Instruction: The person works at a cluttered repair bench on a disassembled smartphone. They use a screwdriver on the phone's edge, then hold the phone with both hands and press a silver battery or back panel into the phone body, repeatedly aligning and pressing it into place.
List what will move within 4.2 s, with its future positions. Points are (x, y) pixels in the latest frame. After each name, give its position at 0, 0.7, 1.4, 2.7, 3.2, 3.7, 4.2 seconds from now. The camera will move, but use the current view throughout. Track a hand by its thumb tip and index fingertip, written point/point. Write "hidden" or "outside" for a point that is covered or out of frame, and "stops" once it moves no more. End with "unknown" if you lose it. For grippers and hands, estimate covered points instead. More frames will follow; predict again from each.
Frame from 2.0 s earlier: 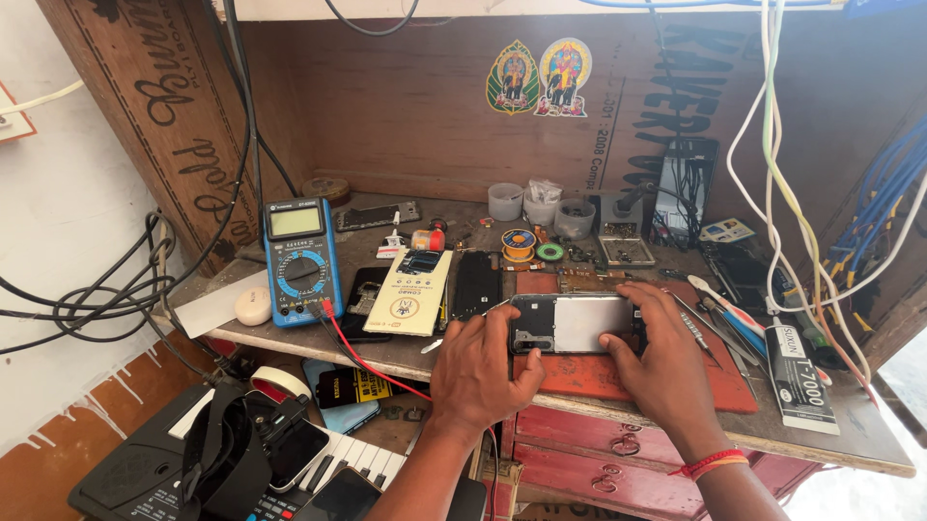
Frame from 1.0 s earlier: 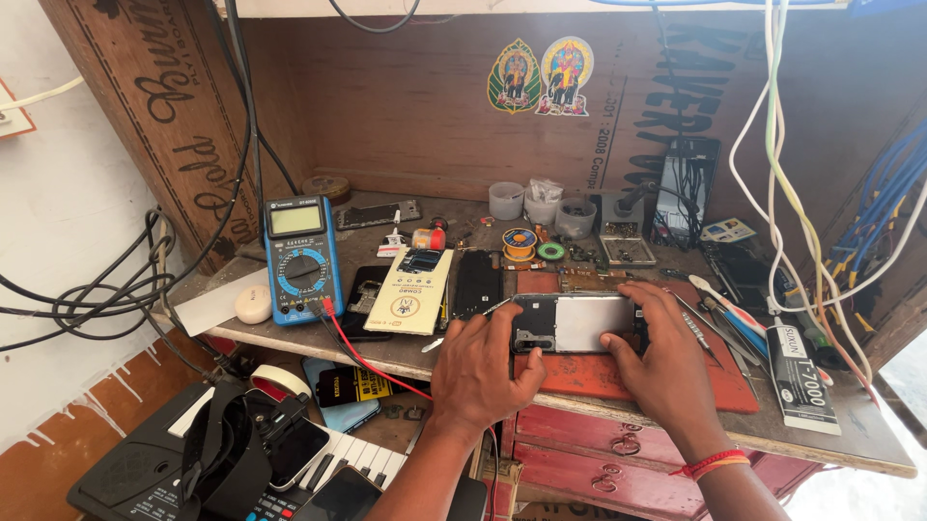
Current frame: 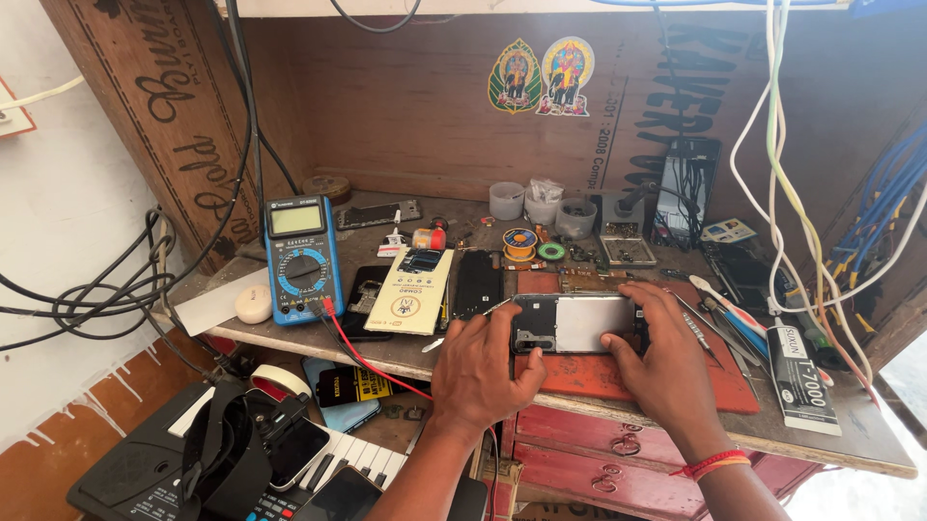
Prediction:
left hand: (535, 352)/(515, 312) (535, 351)/(514, 320) (534, 351)/(514, 320) (531, 352)/(515, 315) (527, 349)/(511, 318) (515, 324)/(516, 299) (511, 322)/(520, 314)

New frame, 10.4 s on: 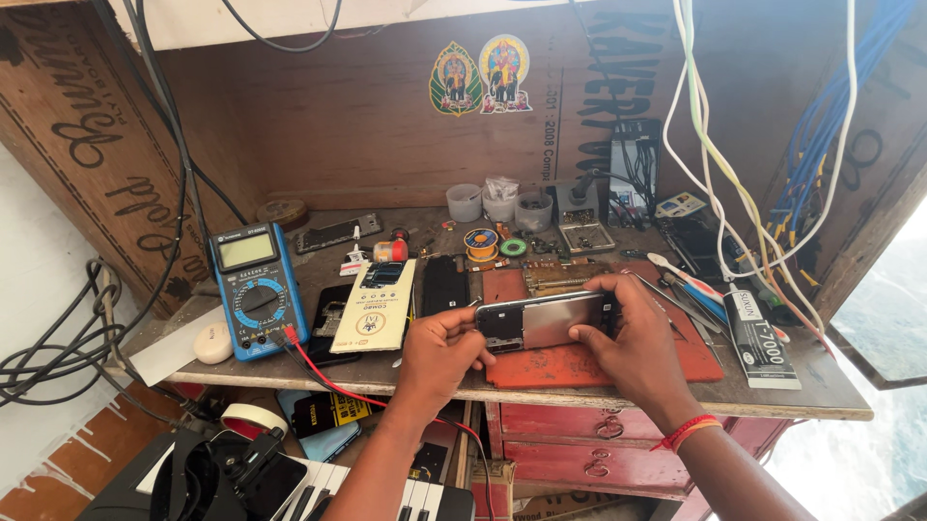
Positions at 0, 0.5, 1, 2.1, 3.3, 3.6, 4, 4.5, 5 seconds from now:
left hand: (479, 330)/(494, 315) (472, 323)/(472, 316) (472, 333)/(477, 311) (482, 335)/(479, 330) stops

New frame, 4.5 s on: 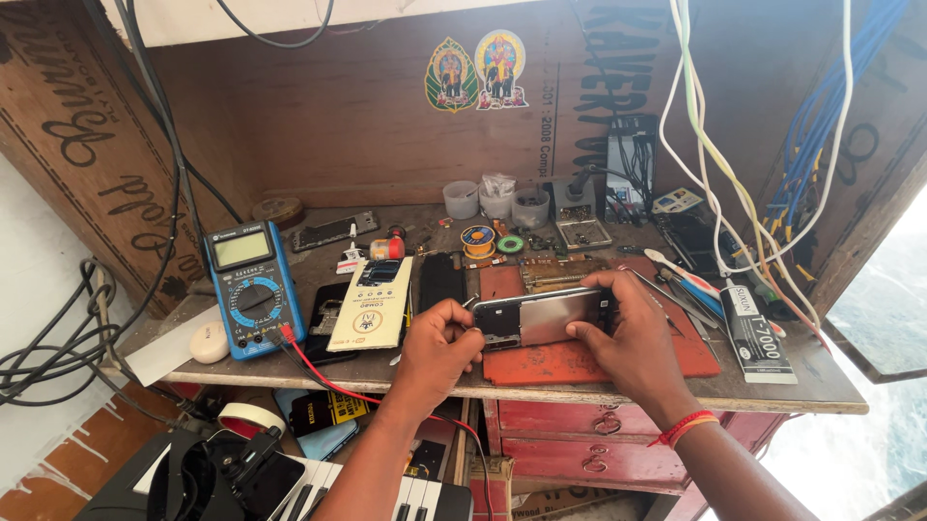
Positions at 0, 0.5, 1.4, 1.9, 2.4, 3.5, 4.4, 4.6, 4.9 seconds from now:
left hand: (481, 334)/(475, 331) (482, 333)/(475, 332) (477, 336)/(474, 329) (479, 335)/(474, 330) (479, 334)/(474, 331) (473, 315)/(475, 322) (473, 315)/(472, 322) (474, 319)/(474, 324) (480, 323)/(472, 323)

